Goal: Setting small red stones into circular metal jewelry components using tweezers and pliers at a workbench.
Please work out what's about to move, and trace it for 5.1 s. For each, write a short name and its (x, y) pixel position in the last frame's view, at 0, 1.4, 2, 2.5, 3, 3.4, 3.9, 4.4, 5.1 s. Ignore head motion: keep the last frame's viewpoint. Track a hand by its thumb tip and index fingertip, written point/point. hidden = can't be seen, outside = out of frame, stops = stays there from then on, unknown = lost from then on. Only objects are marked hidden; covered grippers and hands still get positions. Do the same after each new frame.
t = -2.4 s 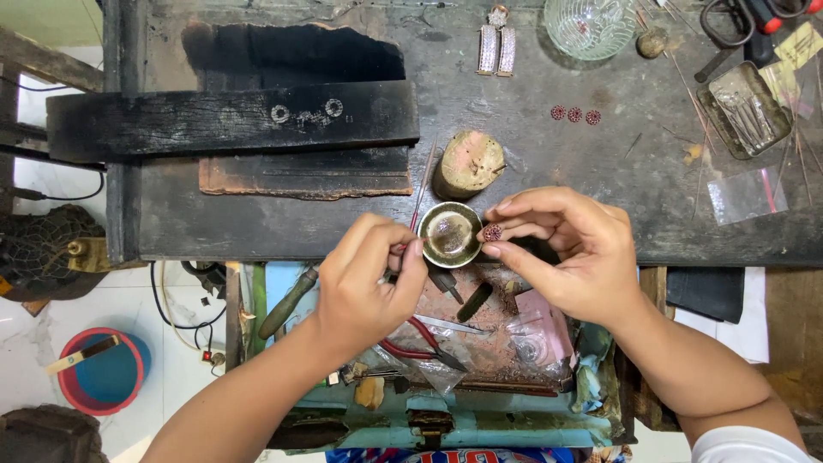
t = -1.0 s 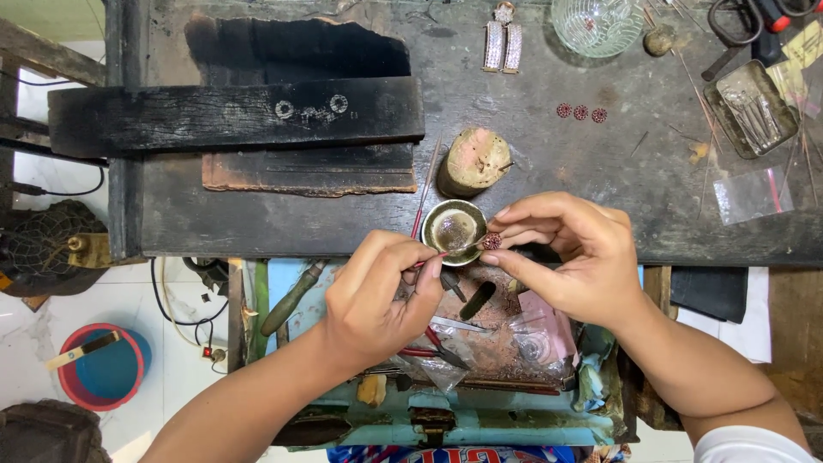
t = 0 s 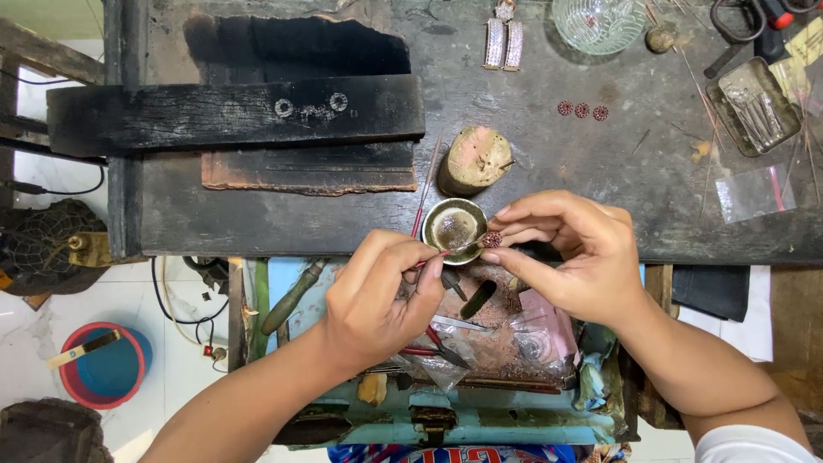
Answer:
thin red-handled needle tool: (445, 253) (445, 253) (445, 253) (447, 256) (446, 255) (435, 246) (437, 234) (438, 235) (444, 250)
round red-stone jewelry piece: (491, 239) (489, 239) (489, 239) (489, 239) (490, 238) (498, 227) (504, 224) (500, 224) (493, 236)
left hand: (434, 255)/(436, 256) (435, 257)/(438, 256) (436, 258)/(440, 257) (439, 258)/(442, 260) (436, 258)/(442, 258) (423, 245)/(425, 251) (426, 236)/(423, 239) (430, 241)/(426, 239) (434, 255)/(431, 250)
right hand: (491, 252)/(503, 215) (490, 252)/(499, 221) (491, 251)/(500, 220) (491, 249)/(498, 220) (492, 248)/(499, 219) (499, 239)/(506, 209) (501, 238)/(512, 201) (500, 240)/(514, 205) (492, 250)/(507, 213)

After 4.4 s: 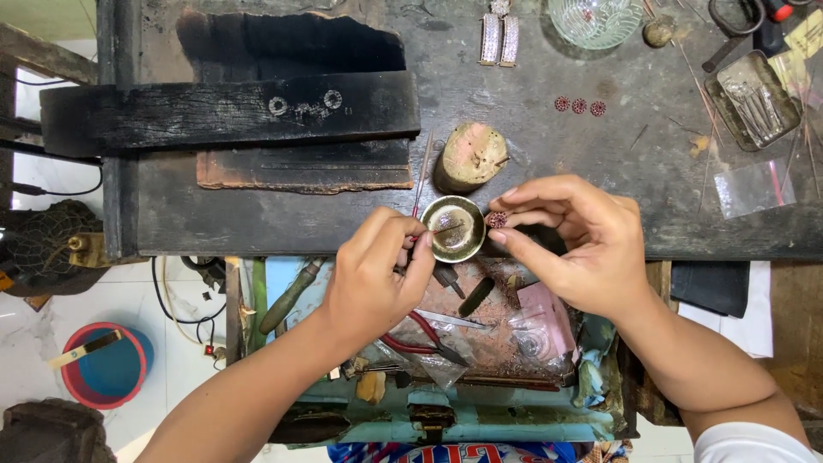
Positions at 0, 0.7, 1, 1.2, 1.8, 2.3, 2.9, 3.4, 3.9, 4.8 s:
thin red-handled needle tool: (435, 231) (440, 246) (443, 246) (443, 245) (441, 245) (451, 221) (448, 232) stops
left hand: (427, 238)/(423, 236) (430, 252)/(426, 246) (433, 254)/(431, 246) (432, 253)/(430, 245) (434, 254)/(429, 245) (438, 220)/(438, 225) (435, 236)/(432, 234) (441, 239)/(436, 236) stops

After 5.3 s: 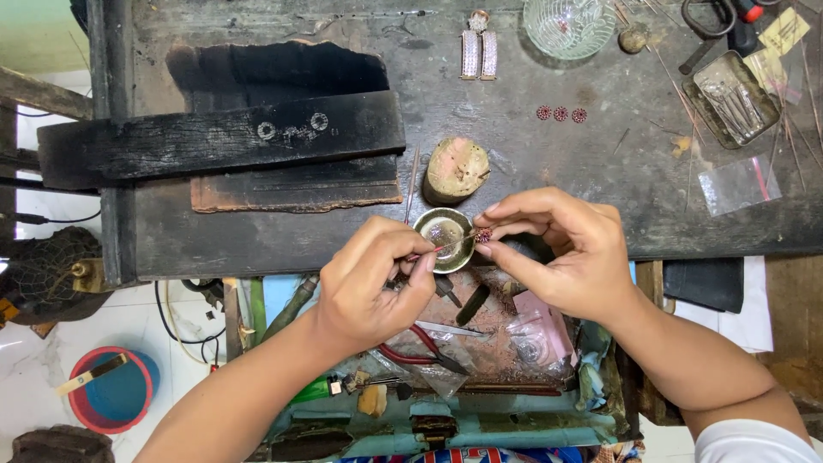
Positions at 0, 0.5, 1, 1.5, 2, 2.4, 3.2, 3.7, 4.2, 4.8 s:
thin red-handled needle tool: (438, 248) (425, 238) (426, 238) (428, 246) (433, 247) (432, 246) (426, 237) (420, 238) (431, 245) (434, 248)
left hand: (428, 255)/(426, 251) (413, 242)/(409, 245) (414, 241)/(408, 245) (414, 246)/(414, 252) (424, 253)/(419, 250) (422, 251)/(418, 248) (412, 242)/(409, 243) (409, 239)/(404, 247) (419, 252)/(418, 248) (424, 254)/(421, 253)

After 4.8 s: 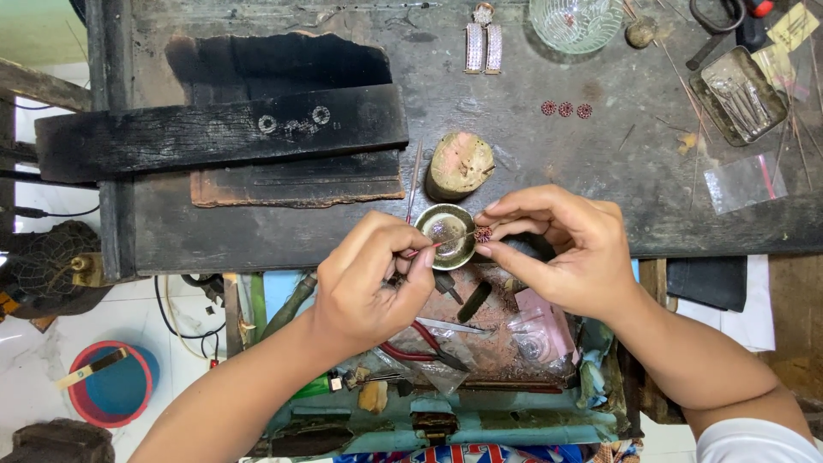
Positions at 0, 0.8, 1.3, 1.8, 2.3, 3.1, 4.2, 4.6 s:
thin red-handled needle tool: (437, 244) (438, 244) (435, 243) (419, 233) (427, 234) (428, 234) (433, 241) (435, 245)
left hand: (427, 251)/(424, 249) (424, 252)/(425, 250) (422, 248)/(422, 248) (407, 234)/(405, 242) (417, 236)/(409, 242) (414, 237)/(409, 242) (423, 245)/(421, 244) (424, 249)/(423, 251)

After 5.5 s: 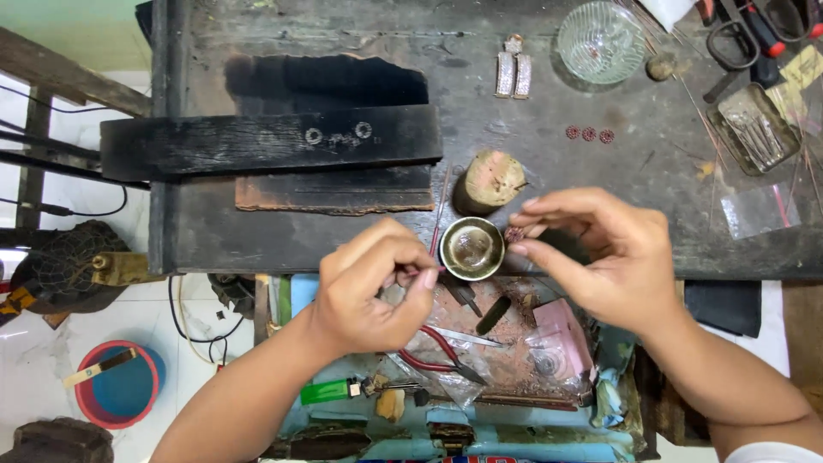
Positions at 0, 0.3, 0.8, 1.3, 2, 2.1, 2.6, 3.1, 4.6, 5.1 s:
thin red-handled needle tool: (441, 268) (449, 295) (436, 267) (442, 255) (449, 235) (455, 232) (450, 236) (450, 234) (446, 237) (463, 255)
round red-stone jewelry piece: (514, 234) (454, 144) (400, 119) (399, 123) stops
round red-stone jewelry piece: (572, 132) (572, 132) (572, 132) (572, 132) (572, 132) (572, 132) (574, 131) (554, 185) (519, 240) (513, 252)
left hand: (426, 266)/(430, 271) (444, 292)/(437, 288) (432, 268)/(430, 266) (435, 258)/(430, 255) (439, 238)/(443, 230) (442, 235)/(445, 229) (435, 235)/(443, 231) (438, 233)/(442, 236) (435, 234)/(439, 240) (448, 257)/(455, 253)
right hand: (514, 252)/(529, 209) (457, 168)/(456, 100) (408, 134)/(383, 85) (409, 134)/(375, 81) (587, 124)/(584, 96) (587, 163)/(585, 137) (576, 142)/(577, 122) (554, 202)/(556, 174) (509, 260)/(527, 230) (506, 272)/(521, 244)

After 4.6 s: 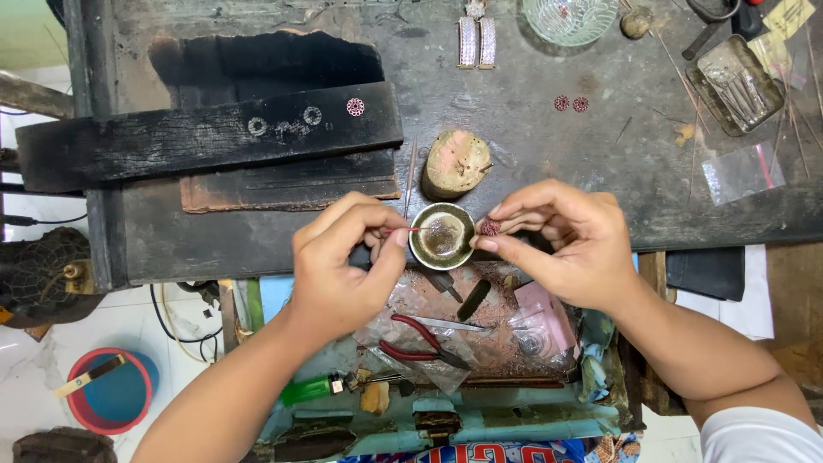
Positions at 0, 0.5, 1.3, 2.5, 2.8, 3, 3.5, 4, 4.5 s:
thin red-handled needle tool: (411, 229) (429, 249) (432, 249) (418, 233) (421, 232) (420, 231) (423, 231) (425, 239) (433, 237)
round red-stone jewelry piece: (490, 228) (484, 241) (483, 242) (486, 226) (493, 203) (492, 204) (488, 209) (485, 228) (483, 234)
left hand: (399, 227)/(405, 233) (411, 253)/(420, 247) (416, 252)/(422, 245) (404, 231)/(410, 237) (406, 235)/(410, 237) (405, 234)/(409, 236) (409, 232)/(413, 234) (410, 243)/(415, 238) (415, 245)/(422, 236)
right hand: (483, 247)/(500, 214) (480, 261)/(494, 230) (478, 264)/(492, 230) (480, 244)/(490, 213) (486, 221)/(498, 193) (486, 223)/(499, 192) (484, 227)/(494, 196) (480, 244)/(489, 215) (479, 250)/(487, 221)

